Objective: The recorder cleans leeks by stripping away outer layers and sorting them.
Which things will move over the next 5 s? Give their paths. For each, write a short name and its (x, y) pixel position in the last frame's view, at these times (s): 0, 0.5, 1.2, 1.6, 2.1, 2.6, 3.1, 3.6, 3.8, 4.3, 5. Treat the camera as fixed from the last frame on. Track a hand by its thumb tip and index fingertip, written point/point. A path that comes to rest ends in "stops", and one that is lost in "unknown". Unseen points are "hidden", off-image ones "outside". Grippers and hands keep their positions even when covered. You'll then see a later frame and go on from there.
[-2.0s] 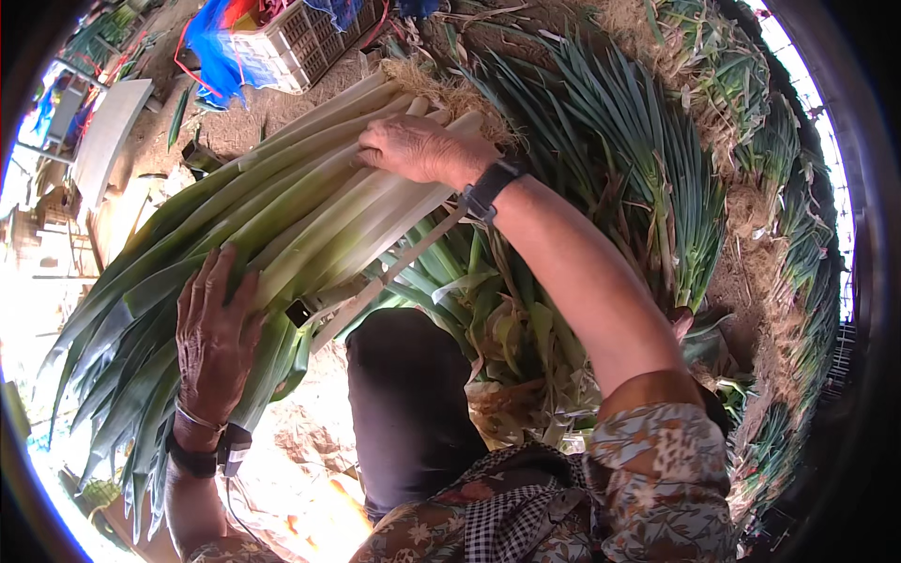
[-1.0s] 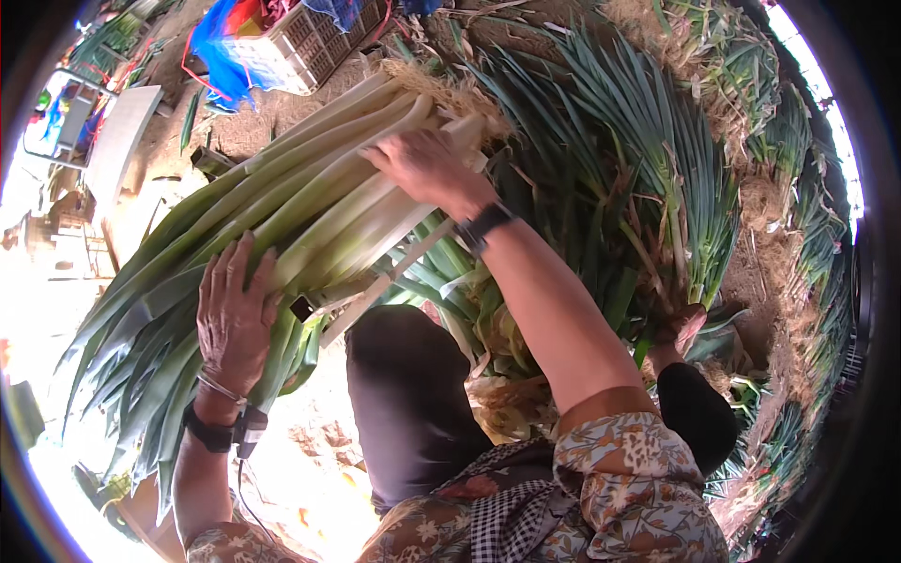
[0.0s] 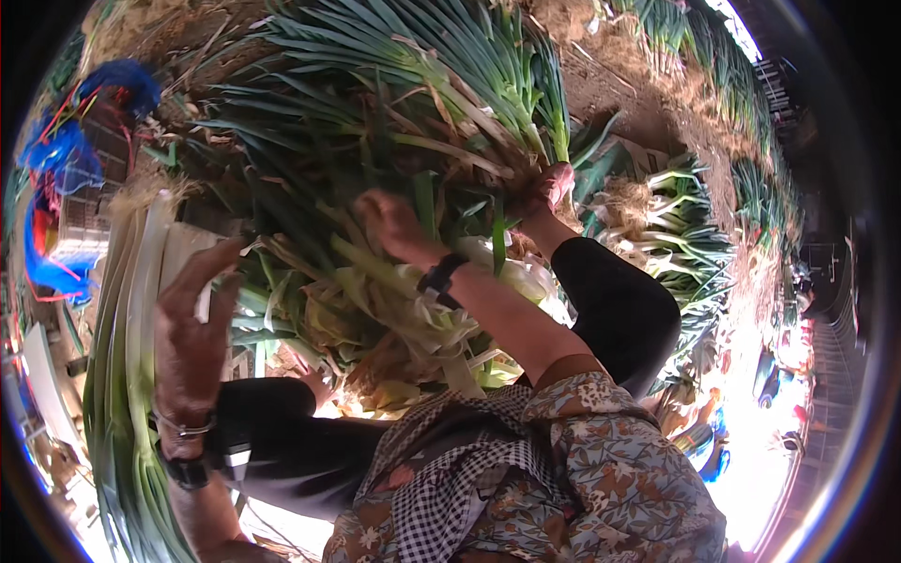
slender leek with white stalk and green leaves: (458, 96) (454, 105) (280, 220) (271, 255) (250, 240) (250, 257) (288, 251) (290, 256) (310, 242) (353, 213) (372, 201)
left hand: (232, 279)/(235, 246) (341, 261)/(343, 241) (169, 183)/(184, 186) (142, 172)/(170, 133) (163, 175)/(204, 137) (134, 188)/(192, 149) (210, 176)/(244, 126) (249, 186)/(252, 146) (259, 177)/(265, 148) (365, 219)/(335, 177) (469, 356)/(445, 346)
right hand: (361, 205)/(360, 201) (465, 186)/(471, 175) (399, 338)/(400, 325) (423, 381)/(425, 350) (288, 245)/(292, 235) (440, 263)/(447, 257) (333, 276)/(339, 237) (331, 287)/(328, 277) (384, 340)/(381, 333) (394, 301)/(398, 281) (420, 313)/(422, 283)

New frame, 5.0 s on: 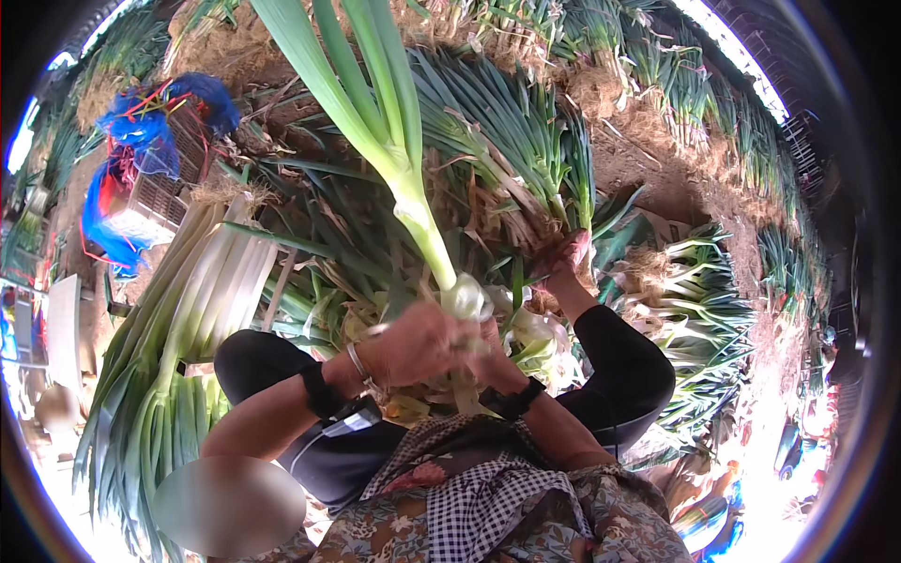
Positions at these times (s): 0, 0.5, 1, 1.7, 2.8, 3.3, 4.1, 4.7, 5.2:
slender leek with white stalk and green leaves: (417, 218) (430, 167) (357, 205) (281, 210) (259, 219) (264, 223) (251, 229) (268, 234) (266, 245)
left hand: (475, 355)/(457, 347) (383, 185)/(386, 161) (314, 140)/(377, 124) (209, 154)/(258, 127) (171, 162)/(204, 129) (176, 192)/(202, 147) (140, 209)/(169, 163) (166, 211)/(210, 150) (161, 198)/(208, 149)
right hand: (441, 324)/(446, 301) (443, 297)/(446, 278) (421, 308)/(420, 257) (386, 338)/(355, 311) (450, 389)/(444, 379) (340, 276)/(355, 262) (443, 368)/(439, 359) (359, 282)/(360, 270) (411, 260)/(408, 269)

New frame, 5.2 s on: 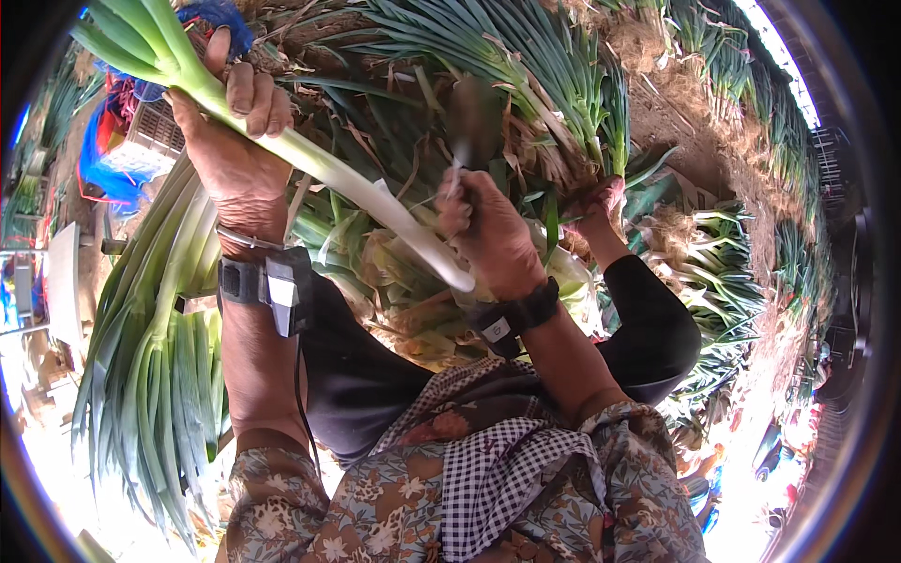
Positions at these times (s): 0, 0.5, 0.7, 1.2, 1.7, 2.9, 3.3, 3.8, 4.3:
slender leek with white stalk and green leaves: (291, 146) (304, 142) (300, 148) (285, 168) (284, 167) (299, 160) (306, 158) (307, 157) (318, 153)
left hand: (162, 96)/(228, 33) (183, 77)/(262, 24) (176, 81)/(255, 27) (162, 87)/(214, 38) (145, 96)/(195, 61) (192, 77)/(227, 38) (202, 74)/(241, 39) (218, 75)/(244, 54) (225, 78)/(254, 62)
right hand: (459, 178)/(455, 187) (410, 231)/(407, 213) (405, 237)/(400, 228) (480, 207)/(474, 216) (435, 263)/(442, 229) (405, 279)/(418, 253) (397, 276)/(417, 249) (409, 278)/(424, 263) (482, 196)/(459, 208)

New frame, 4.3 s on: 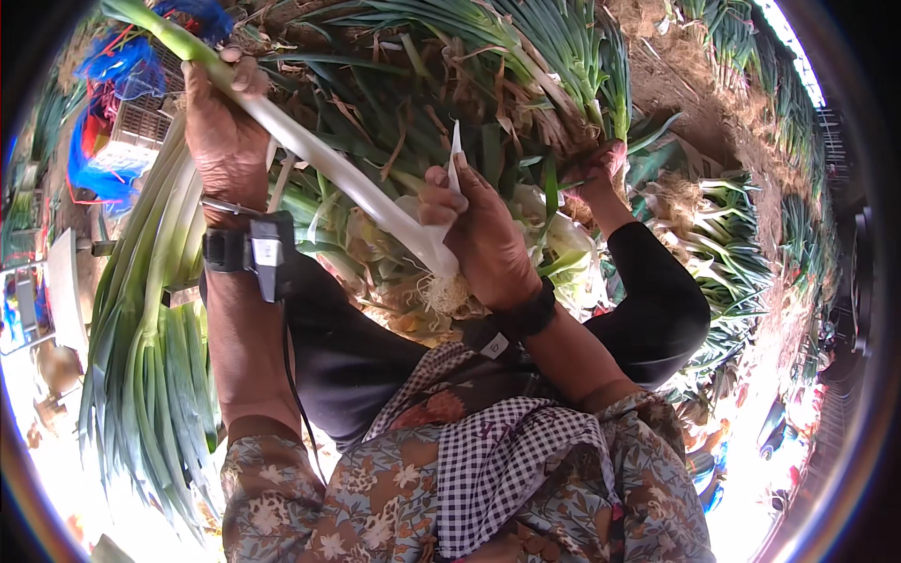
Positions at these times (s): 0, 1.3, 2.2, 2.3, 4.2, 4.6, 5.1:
slender leek with white stalk and green leaves: (286, 131) (265, 93) (238, 214) (224, 214) hidden hidden hidden
thick leek with a fan of green leaves: hidden hidden hidden hidden (527, 65) (507, 72) (430, 70)
left hand: (181, 70)/(210, 49) (223, 52)/(213, 41) (238, 241)/(236, 206) (204, 240)/(197, 207) (380, 153)/(388, 128) (395, 174)/(402, 148) (381, 107)/(379, 110)
right hand: (464, 162)/(440, 176) (547, 290)/(538, 285) (463, 228)/(462, 217) (485, 205)/(485, 193) (521, 159)/(527, 154) (540, 132)/(558, 124) (428, 165)/(430, 165)

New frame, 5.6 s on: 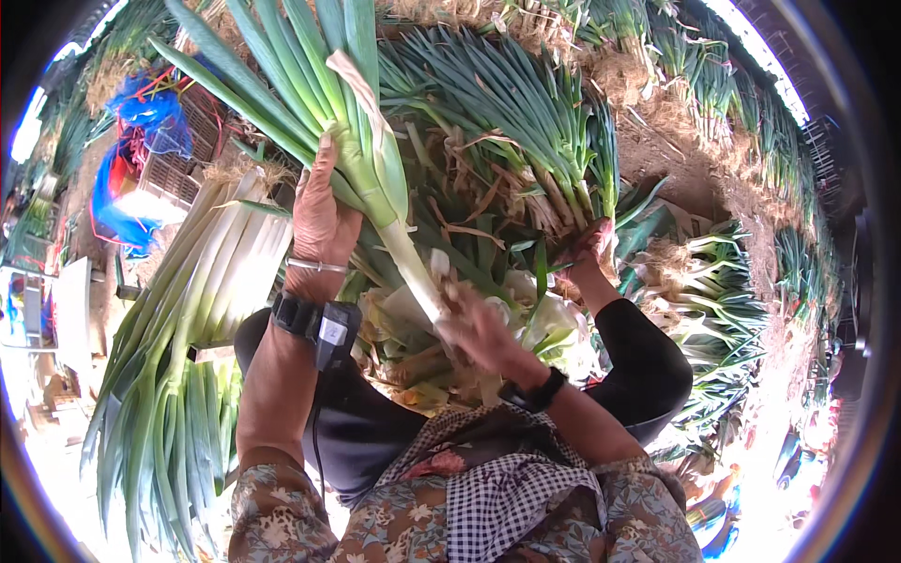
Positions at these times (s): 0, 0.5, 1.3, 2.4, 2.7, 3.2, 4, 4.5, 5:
thick leek with a fan of green leaves: (387, 222) (371, 210) (391, 194) (375, 202) (360, 175) (377, 169) (387, 165) (398, 159) (355, 159)
left hand: (327, 140)/(342, 125) (292, 159)/(317, 136) (337, 170)/(363, 136) (443, 236)/(468, 243) (441, 262)/(442, 236) (385, 205)/(345, 165) (391, 200)/(350, 158) (426, 231)/(404, 223) (386, 185)/(369, 185)
right hand: (437, 327)/(442, 289) (446, 237)/(440, 242) (417, 310)/(422, 290) (425, 398)/(407, 396) (383, 373)/(386, 367) (391, 318)/(397, 300) (412, 293)/(431, 288) (417, 278)/(435, 269) (423, 279)/(435, 265)

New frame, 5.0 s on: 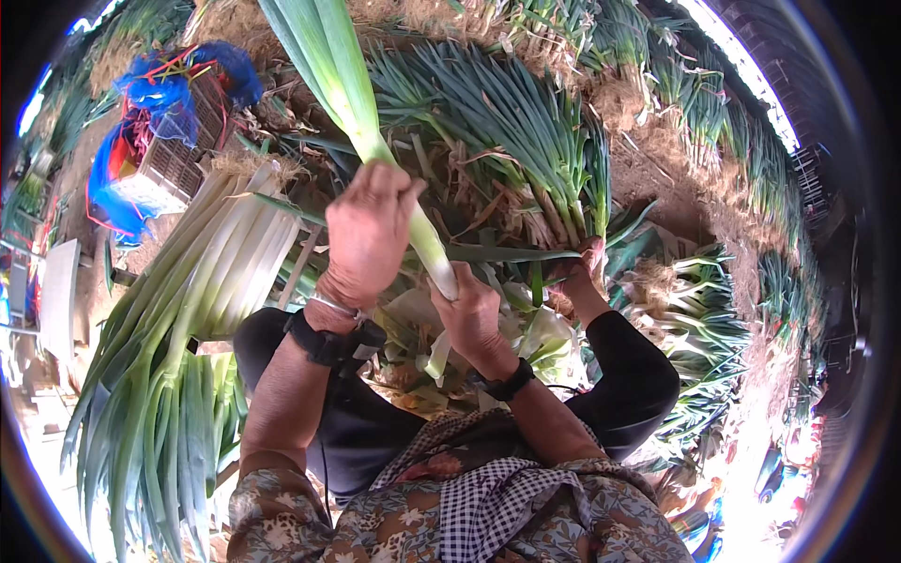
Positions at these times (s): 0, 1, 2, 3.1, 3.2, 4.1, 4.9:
thick leek with a fan of green leaves: (380, 162) (368, 190) (425, 148) (277, 185) (273, 188) (283, 217) (255, 214)
left hand: (417, 188)/(403, 187) (332, 166)/(370, 136) (349, 170)/(379, 157) (218, 129)/(258, 97) (205, 134)/(246, 97) (215, 134)/(278, 107) (171, 160)/(225, 120)
right hand: (435, 283)/(447, 270) (405, 308)/(409, 295) (413, 318)/(415, 287) (455, 362)/(443, 352) (448, 333)/(432, 320) (399, 354)/(396, 307) (475, 375)/(472, 354)

